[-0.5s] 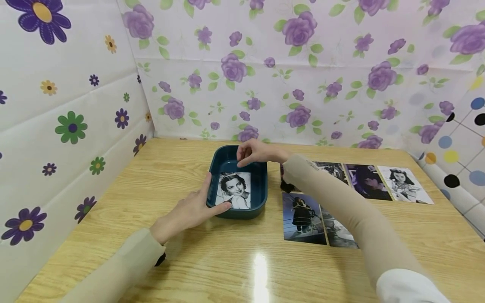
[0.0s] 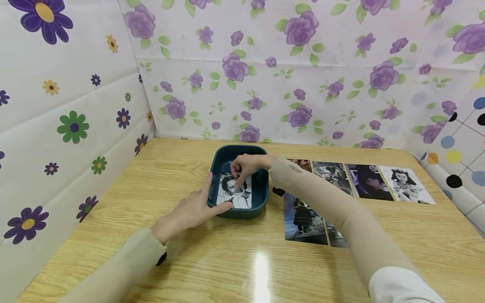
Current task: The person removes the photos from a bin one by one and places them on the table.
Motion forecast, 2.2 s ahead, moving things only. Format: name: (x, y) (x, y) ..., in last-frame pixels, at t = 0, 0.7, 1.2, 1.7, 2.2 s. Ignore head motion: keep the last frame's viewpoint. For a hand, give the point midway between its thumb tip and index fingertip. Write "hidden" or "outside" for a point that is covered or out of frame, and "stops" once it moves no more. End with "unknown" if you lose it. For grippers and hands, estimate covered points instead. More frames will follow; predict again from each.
black-and-white portrait photo of a woman: (235, 191) (234, 187) (248, 163) (320, 175) hidden
right hand: (234, 182) (233, 178) (248, 152) (317, 161) unknown

